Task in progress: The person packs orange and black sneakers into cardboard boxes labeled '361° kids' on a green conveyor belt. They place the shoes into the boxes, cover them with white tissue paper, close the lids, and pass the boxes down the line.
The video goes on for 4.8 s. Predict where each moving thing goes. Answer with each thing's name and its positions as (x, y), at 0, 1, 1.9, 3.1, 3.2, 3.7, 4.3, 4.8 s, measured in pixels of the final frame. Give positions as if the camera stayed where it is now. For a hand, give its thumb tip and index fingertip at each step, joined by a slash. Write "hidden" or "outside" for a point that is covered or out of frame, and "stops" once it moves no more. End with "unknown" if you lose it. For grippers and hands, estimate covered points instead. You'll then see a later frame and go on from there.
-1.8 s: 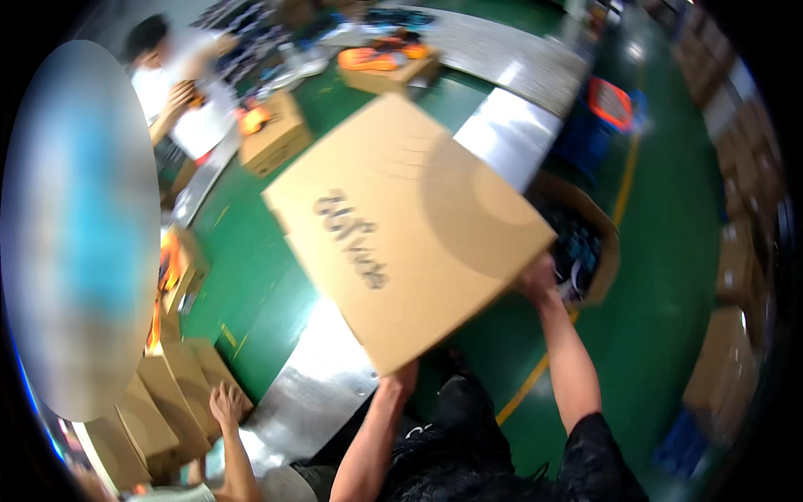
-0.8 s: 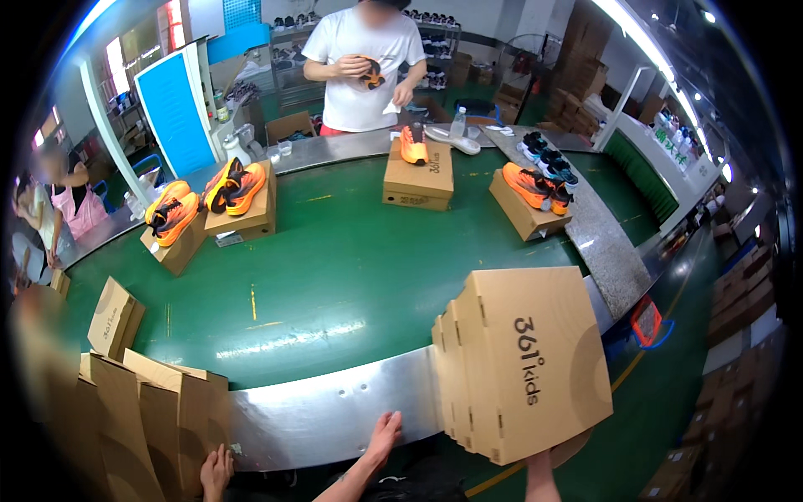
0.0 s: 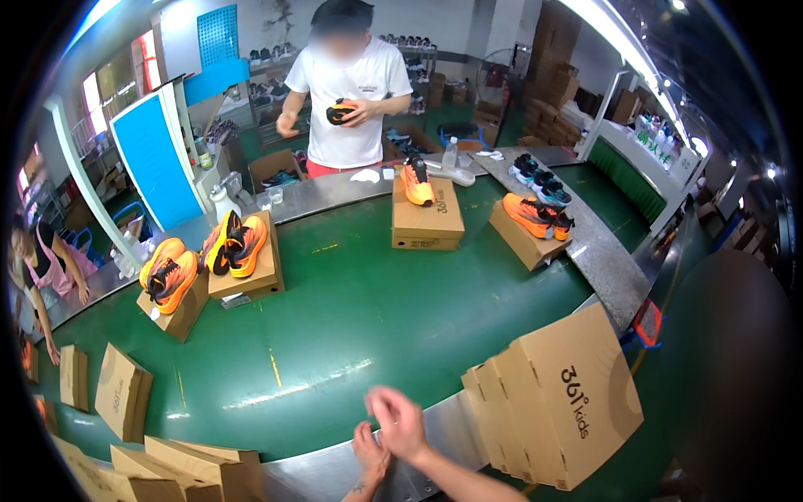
brown 361° kids shoebox: (528, 235) (528, 235) (457, 287) (357, 363) (358, 362) (286, 379) (326, 497) (326, 497)
orange and black sneaker: (552, 220) hidden (471, 274) (336, 346) (340, 347) (430, 421) (442, 432) (437, 449)
orange and black sneaker: (528, 217) (528, 217) (445, 245) (294, 349) (293, 352) (394, 432) (400, 435) (394, 447)
left hand: (385, 433)/(373, 424) (356, 456)/(350, 445) (351, 450)/(348, 442) (322, 400)/(318, 392) (317, 397)/(319, 390) (238, 427)/(256, 418) outside outside

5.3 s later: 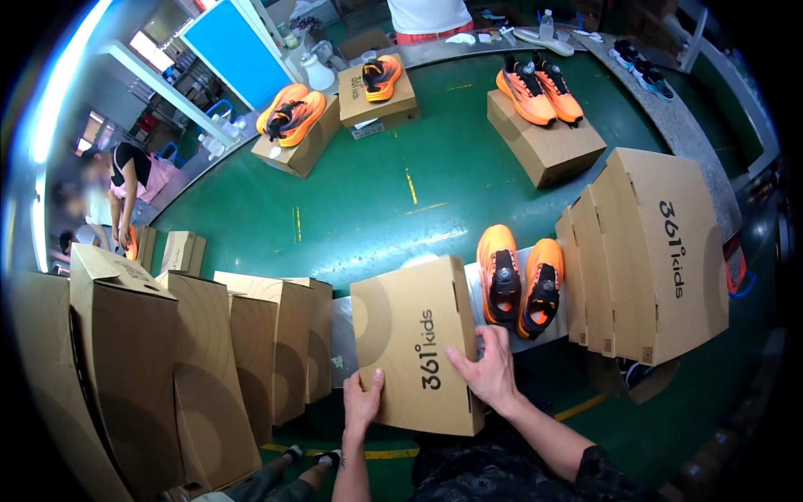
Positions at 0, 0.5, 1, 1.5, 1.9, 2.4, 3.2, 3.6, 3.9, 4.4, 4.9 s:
brown 361° kids shoebox: (415, 345) (446, 373) (427, 362) (414, 369) (375, 394) stops
orange and black sneaker: (541, 289) (541, 289) (541, 289) (541, 289) (541, 289) (542, 280) (379, 365) (427, 365) (423, 368) (414, 375) (403, 383)
white tissue paper: hidden (459, 328) (459, 328) (393, 374) (449, 341) (460, 329) (439, 322) (375, 370) (375, 380) (369, 387) (376, 368)
left hand: (380, 375)/(367, 376) (349, 416)/(312, 379) (371, 424)/(315, 383) (350, 459)/(296, 435) (476, 392)/(446, 351) (498, 342)/(470, 305) (492, 396)/(479, 371) (417, 415)/(385, 404) (373, 439)/(318, 429) (382, 457)/(328, 448) (392, 471)/(355, 458)
right hand: (451, 356)/(475, 336) (434, 404)/(425, 378) (396, 429)/(375, 407) (441, 367)/(433, 355) (493, 344)/(486, 334) (527, 314)/(550, 283) (448, 386)/(428, 332) (456, 372)/(447, 358) (463, 365)/(457, 338) (433, 371)/(431, 339) (461, 297)/(442, 292)

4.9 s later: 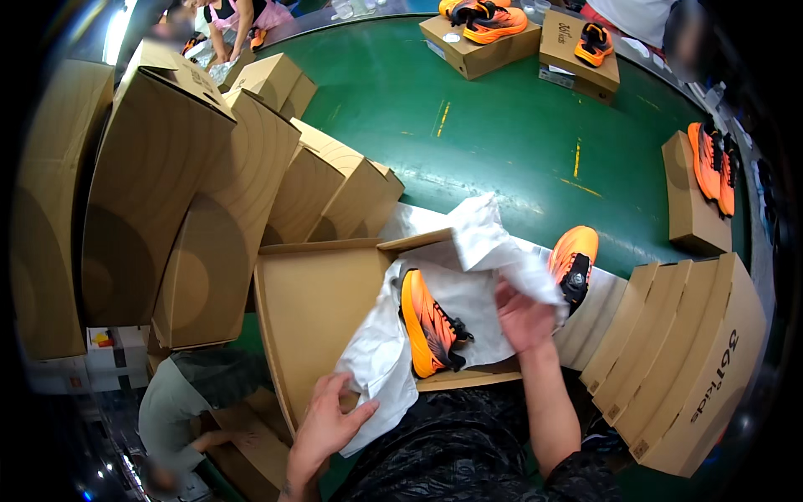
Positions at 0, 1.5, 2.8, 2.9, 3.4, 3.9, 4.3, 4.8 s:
brown 361° kids shoebox: (395, 324) (395, 324) (395, 324) (395, 324) (395, 324) (443, 318) (473, 301) (461, 278)
white tissue paper: (433, 307) (527, 294) (479, 285) (463, 290) (444, 318) (466, 319) hidden hidden
left hand: (368, 405)/(341, 372) (570, 271)/(552, 260) (456, 329)/(435, 300) (451, 338)/(432, 310) (270, 412)/(249, 393) (423, 424)/(389, 378) (444, 386)/(475, 350) (406, 343)/(391, 315)
right hand: (533, 277)/(518, 260) (560, 318)/(596, 308) (465, 324)/(480, 300) (465, 328)/(474, 304) (457, 356)/(473, 315) (523, 269)/(536, 254) (529, 348)/(531, 343) (527, 259)/(551, 241)

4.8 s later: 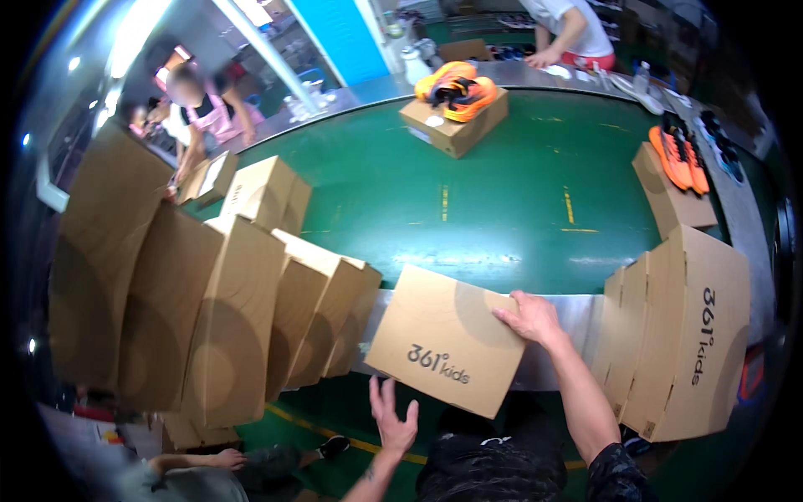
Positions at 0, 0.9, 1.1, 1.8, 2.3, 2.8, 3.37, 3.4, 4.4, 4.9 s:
brown 361° kids shoebox: (448, 341) (619, 244) (756, 301) (745, 333) stops
brown 361° kids shoebox: (673, 192) (673, 192) (673, 192) (673, 192) (673, 192) (694, 225) (665, 207) (658, 202) (497, 200) (489, 196)
orange and black sneaker: (669, 154) (669, 154) (669, 154) (669, 154) (669, 154) (698, 183) (669, 157) (662, 156) (524, 165) (543, 176)
orange and black sneaker: (694, 159) (694, 159) (694, 159) (694, 159) (694, 159) (718, 189) (692, 181) (685, 181) (523, 209) (520, 212)
left hand: (414, 408)/(394, 386) (467, 295)/(495, 247) (722, 377)/(714, 307) (625, 361)/(622, 326) (482, 303)/(473, 291) (465, 313)/(461, 303) (467, 308)/(463, 300) (466, 307)/(461, 298) (476, 230)/(474, 240) (474, 223)/(473, 231)

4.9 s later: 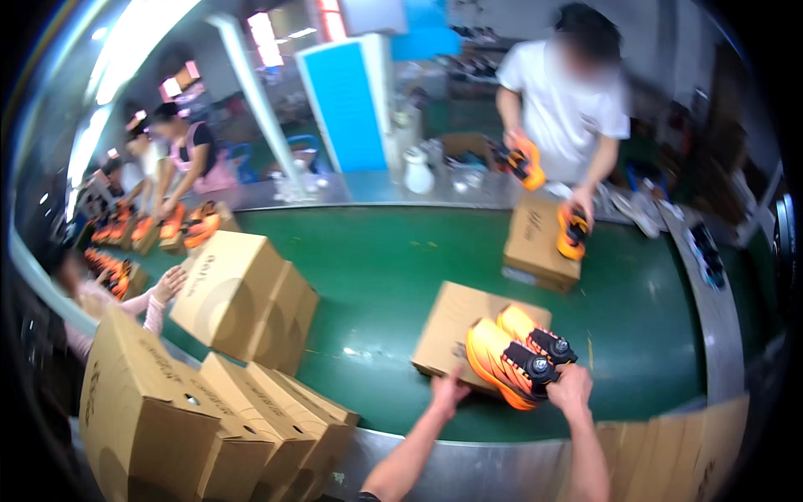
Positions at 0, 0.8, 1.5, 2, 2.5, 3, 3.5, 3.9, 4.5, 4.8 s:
brown 361° kids shoebox: (474, 336) (473, 406) (427, 472) (419, 459) (403, 466) (354, 462) stops
orange and black sneaker: (536, 336) (550, 474) stops
orange and black sneaker: (506, 364) (512, 485) stops
white tissue paper: hidden hidden hidden hidden (483, 472) (407, 495) (395, 492) outside outside (445, 494)
left hand: (457, 367)/(453, 369) (415, 475)/(435, 470) outside (410, 493)/(385, 477) (383, 499)/(350, 480) outside/(330, 493) outside outside/(433, 476) outside/(520, 487) (479, 492)/(486, 460)
right hand: (551, 382)/(553, 379) (521, 499)/(532, 494) outside (470, 470)/(492, 455) outside outside/(440, 498) (430, 488)/(430, 482) outside/(494, 490) (535, 490)/(543, 475) (536, 485)/(559, 465)

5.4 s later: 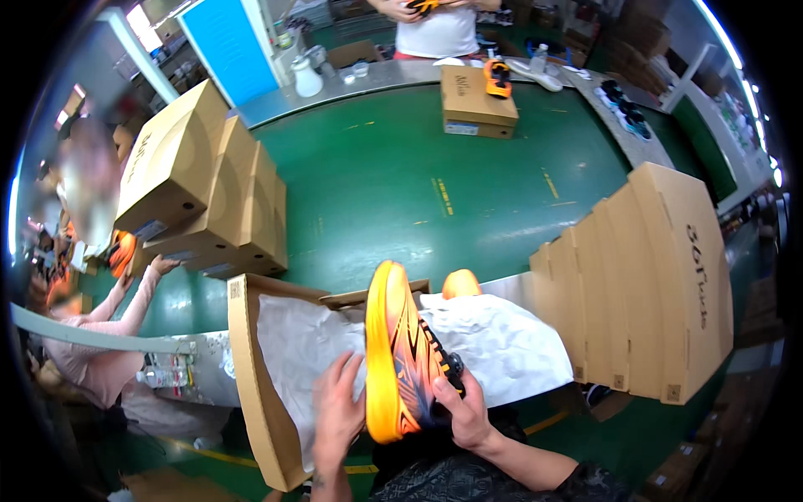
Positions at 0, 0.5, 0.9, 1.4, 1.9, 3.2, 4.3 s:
orange and black sneaker: (408, 354) (341, 365) (329, 370) (295, 332) hidden hidden hidden
orange and black sneaker: (460, 287) (460, 287) (460, 287) (460, 287) (460, 287) (323, 361) (326, 345)
white tissue paper: (433, 351) (433, 351) (290, 368) (375, 331) (368, 328) (370, 283) (411, 324)
left hand: (362, 380)/(361, 357) (284, 441)/(231, 427) (277, 430)/(273, 432) (351, 381)/(352, 371) (351, 344)/(348, 325) (404, 303)/(398, 309) (312, 328)/(313, 332)
right hand: (432, 384)/(434, 355) (359, 376)/(362, 362) (355, 386)/(356, 364) (425, 298)/(403, 290) (439, 301)/(422, 294) (321, 355)/(334, 338) (403, 263)/(402, 269)

